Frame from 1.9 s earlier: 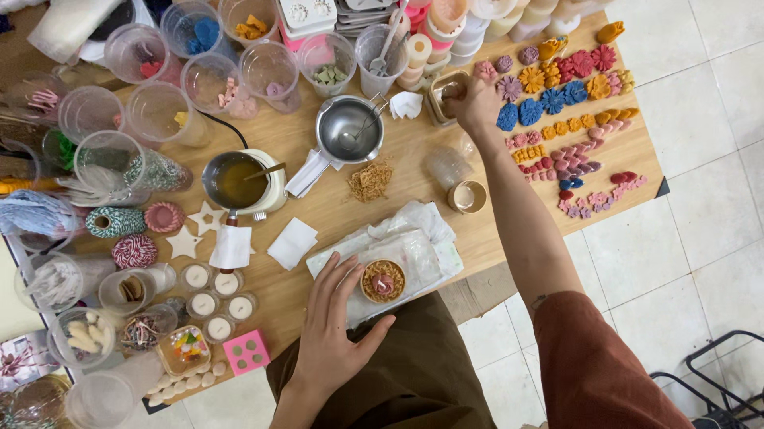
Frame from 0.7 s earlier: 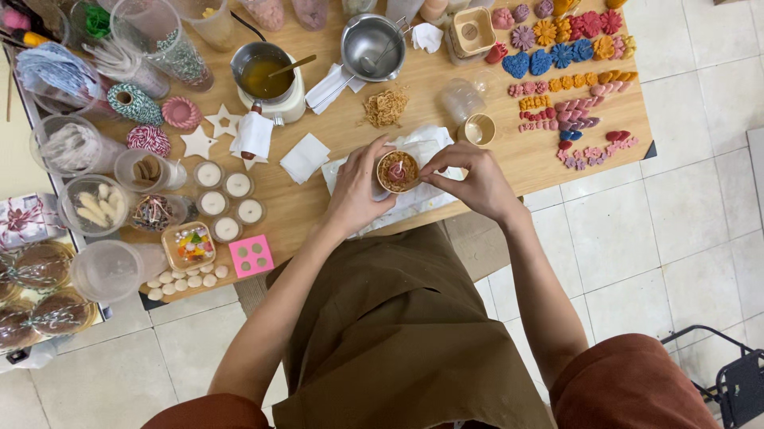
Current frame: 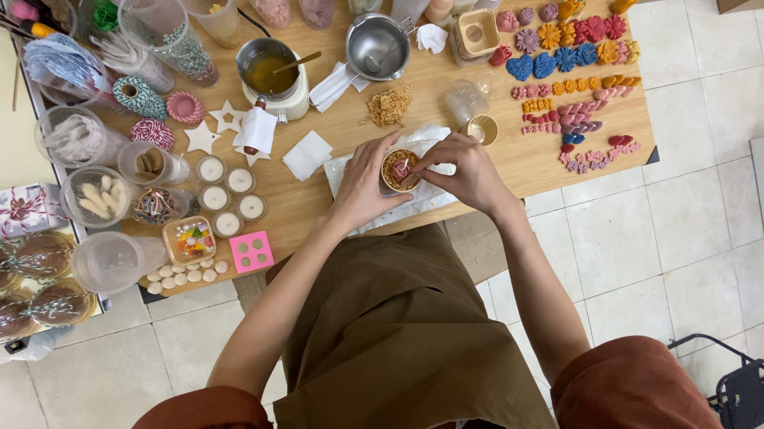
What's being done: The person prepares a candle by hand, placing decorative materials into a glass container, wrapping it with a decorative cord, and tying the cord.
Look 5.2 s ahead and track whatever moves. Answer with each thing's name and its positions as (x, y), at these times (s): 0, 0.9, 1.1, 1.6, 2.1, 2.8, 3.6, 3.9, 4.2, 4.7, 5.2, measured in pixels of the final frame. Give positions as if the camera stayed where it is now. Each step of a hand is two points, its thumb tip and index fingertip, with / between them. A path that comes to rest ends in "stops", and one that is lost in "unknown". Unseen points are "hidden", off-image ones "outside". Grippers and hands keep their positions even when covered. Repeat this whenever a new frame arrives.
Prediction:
left hand: (411, 200)/(396, 130) (393, 196)/(397, 134) (403, 198)/(395, 140) (407, 198)/(397, 141) (408, 205)/(392, 160) (403, 207)/(390, 167) (405, 209)/(395, 179) (406, 210)/(396, 176) (407, 212)/(399, 171) stops
right hand: (422, 177)/(417, 168) (436, 188)/(438, 170) (423, 187)/(439, 165) (424, 186)/(446, 161) (427, 186)/(447, 166) (423, 187)/(448, 167) (422, 189)/(444, 167) (424, 189)/(444, 168) (425, 181)/(427, 161) (419, 187)/(424, 166) (418, 189)/(426, 159)

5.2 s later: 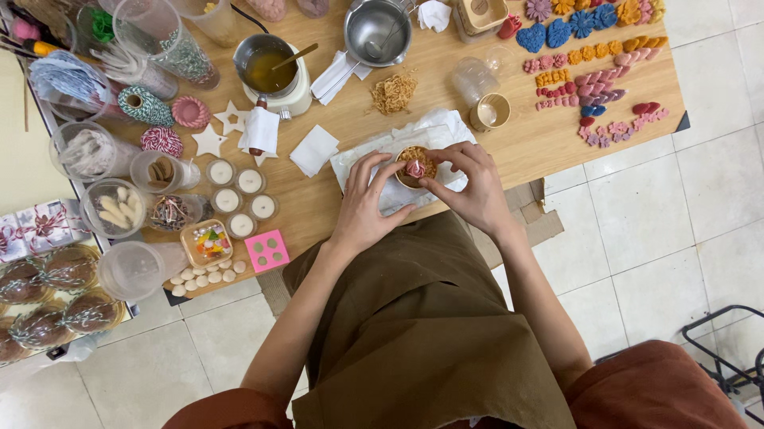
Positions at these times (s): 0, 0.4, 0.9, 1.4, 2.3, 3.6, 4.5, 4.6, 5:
cream dried bunny tail grass: hidden hidden hidden hidden (444, 155) (454, 150) (463, 150) (463, 151) (455, 154)
left hand: (413, 208)/(400, 162) (397, 218)/(367, 169) (123, 218)/(113, 214) (93, 190)/(92, 194) (359, 179)/(374, 175) (395, 170)/(390, 164) (397, 173)/(394, 165) stops
right hand: (422, 183)/(428, 151) (428, 175)/(429, 149) (363, 230)/(356, 215) (344, 242)/(338, 233) (447, 166)/(453, 147) (463, 154)/(469, 160) (475, 158)/(478, 160) (474, 157)/(477, 161) (463, 160)/(464, 165)

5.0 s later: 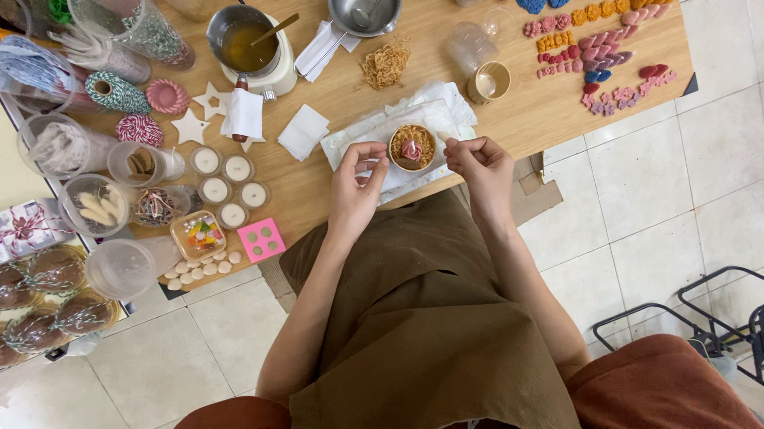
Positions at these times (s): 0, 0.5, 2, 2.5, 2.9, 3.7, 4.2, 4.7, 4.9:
cream dried bunny tail grass: (444, 137) (433, 149) (427, 149) (428, 149) (431, 145) (424, 139) (422, 142) (429, 139) (430, 148)
left hand: (386, 162)/(383, 149) (387, 161)/(383, 149) (377, 163)/(374, 152) (374, 163)/(371, 154) (374, 164)/(372, 154) (379, 165)/(374, 154) (376, 164)/(374, 153) (370, 164)/(367, 153) (359, 166)/(356, 157)
right hand: (453, 143)/(454, 148) (452, 145)/(443, 146) (431, 162)/(449, 141) (433, 167)/(436, 156) (438, 158)/(440, 151) (431, 147)/(432, 135) (432, 149)/(433, 140) (444, 142)/(443, 139) (449, 142)/(448, 138)

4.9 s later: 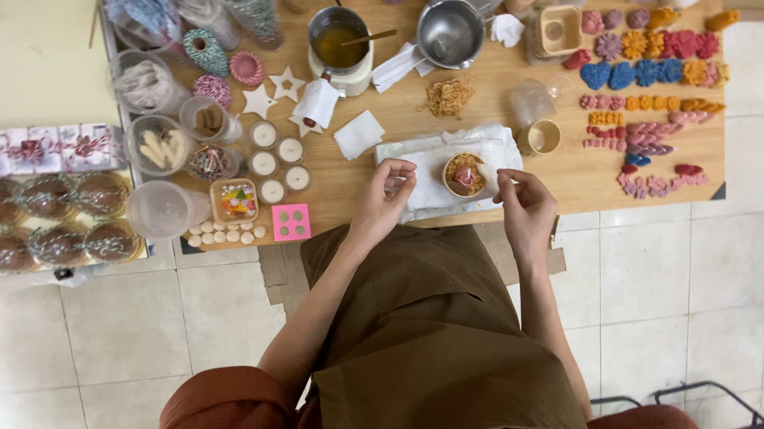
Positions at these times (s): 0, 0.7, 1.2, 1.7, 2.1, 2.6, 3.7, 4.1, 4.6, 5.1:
cream dried bunny tail grass: hidden hidden hidden hidden (152, 162) (422, 183) (444, 207) (433, 193) (435, 171) (436, 172)
left hand: (414, 179)/(413, 171) (168, 190)/(161, 184) (150, 159)/(136, 166) (170, 145)/(170, 146) (134, 137)/(139, 133) (381, 156)/(391, 157) (429, 213)/(426, 207) (427, 196)/(424, 184) (430, 170)/(431, 159) (436, 174)/(436, 166)
right hand: (503, 178)/(501, 175) (523, 172)/(520, 171) (538, 171)/(533, 172) (516, 163)/(511, 165) (502, 161)/(498, 158) (411, 196)/(411, 173) (442, 226)/(451, 219) (448, 223)/(461, 214) (514, 193)/(522, 185) (503, 187)/(510, 180)

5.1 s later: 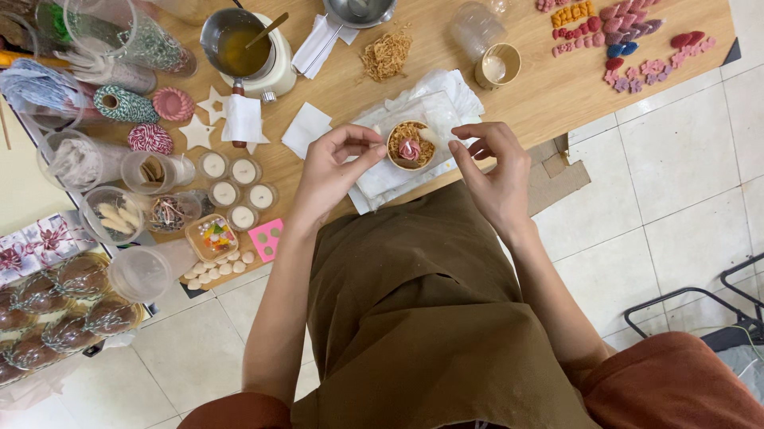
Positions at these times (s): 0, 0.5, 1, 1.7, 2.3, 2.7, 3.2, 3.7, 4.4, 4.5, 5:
cream dried bunny tail grass: (380, 148) (377, 130) (380, 133) (378, 134) (382, 135) (384, 133) (388, 137) (390, 137) (399, 133) stops
left hand: (380, 151)/(378, 142) (372, 139)/(368, 127) (372, 138)/(372, 130) (372, 142)/(370, 130) (376, 144)/(374, 133) (379, 143)/(376, 132) (384, 145)/(381, 134) (385, 146)/(383, 135) (393, 144)/(392, 135) (396, 144)/(395, 135) (390, 149)/(392, 134)
right hand: (453, 144)/(459, 133) (452, 144)/(456, 134) (452, 144)/(455, 135) (453, 144)/(456, 135) (450, 147)/(455, 134) (439, 153)/(447, 134) (438, 151)/(441, 127) (440, 146)/(438, 132) stops

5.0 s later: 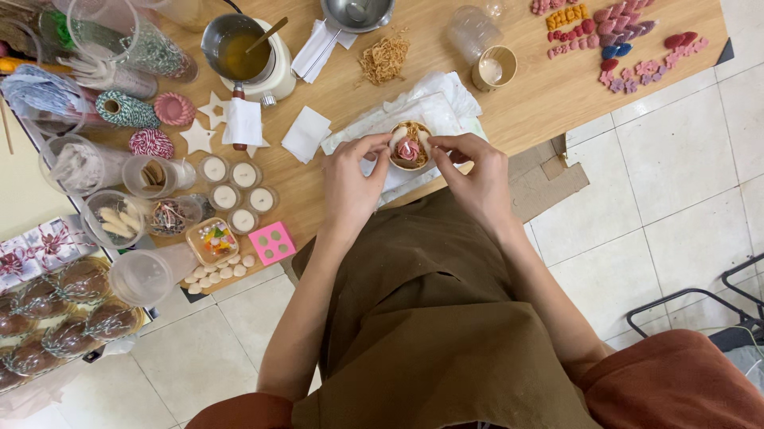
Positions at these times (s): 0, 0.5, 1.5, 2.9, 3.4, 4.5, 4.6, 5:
clear plastic dome lid: (488, 12) (488, 12) (488, 12) (464, 132) (406, 153) (467, 115) (462, 116) (436, 120)
left hand: (387, 151)/(389, 137) (392, 151)/(390, 145) (429, 172)/(362, 111) (428, 164)/(389, 116) (424, 171)/(393, 121) (425, 163)/(397, 118) stops
right hand: (437, 151)/(432, 138) (426, 154)/(429, 141) (510, 13)/(534, 8) (459, 150)/(475, 103) (406, 179)/(409, 134) (455, 135)/(438, 128) (440, 137)/(430, 129) (399, 156)/(403, 131)

